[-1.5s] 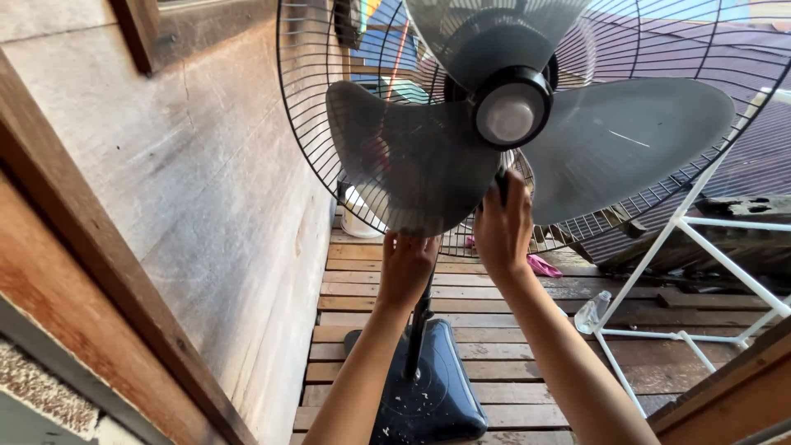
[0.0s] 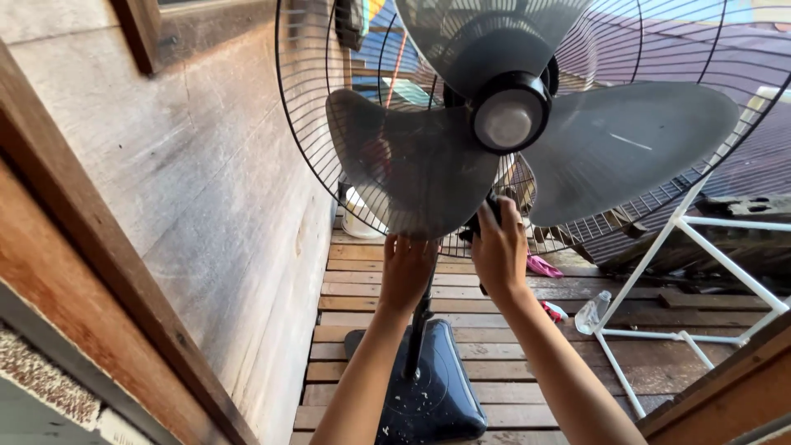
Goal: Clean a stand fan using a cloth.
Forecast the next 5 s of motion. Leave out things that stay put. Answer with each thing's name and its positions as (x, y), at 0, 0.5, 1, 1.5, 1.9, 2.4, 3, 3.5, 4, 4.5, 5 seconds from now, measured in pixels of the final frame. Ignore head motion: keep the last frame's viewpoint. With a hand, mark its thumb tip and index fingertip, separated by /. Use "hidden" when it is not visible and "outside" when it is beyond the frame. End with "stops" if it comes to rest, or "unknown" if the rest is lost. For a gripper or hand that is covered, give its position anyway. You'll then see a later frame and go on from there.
black cloth: (484, 215) (474, 219) (467, 230) (484, 240) (498, 201) (491, 190) (517, 197) (434, 192) (447, 199) (370, 202) (433, 148)
grey three-blade fan rotor: (508, 119) (508, 119) (508, 119) (508, 119) (508, 119) (511, 108) (523, 110) (518, 120) (525, 124) (535, 119) (541, 118)
left hand: (436, 248)/(433, 232) (433, 246)/(431, 230) (430, 245)/(430, 232) (377, 248)/(377, 239) (330, 163)/(288, 145) (375, 180)/(348, 146) (380, 182)/(351, 170) (353, 204)/(360, 207) (360, 211)/(365, 213) (360, 214)/(370, 217) (358, 207)/(368, 213)
right hand: (479, 228)/(478, 195) (467, 224)/(465, 200) (467, 240)/(458, 211) (480, 244)/(482, 205) (504, 209)/(511, 169) (500, 203)/(497, 166) (523, 213)/(525, 174) (440, 213)/(435, 168) (455, 221)/(451, 177) (381, 217)/(361, 177) (436, 170)/(430, 135)

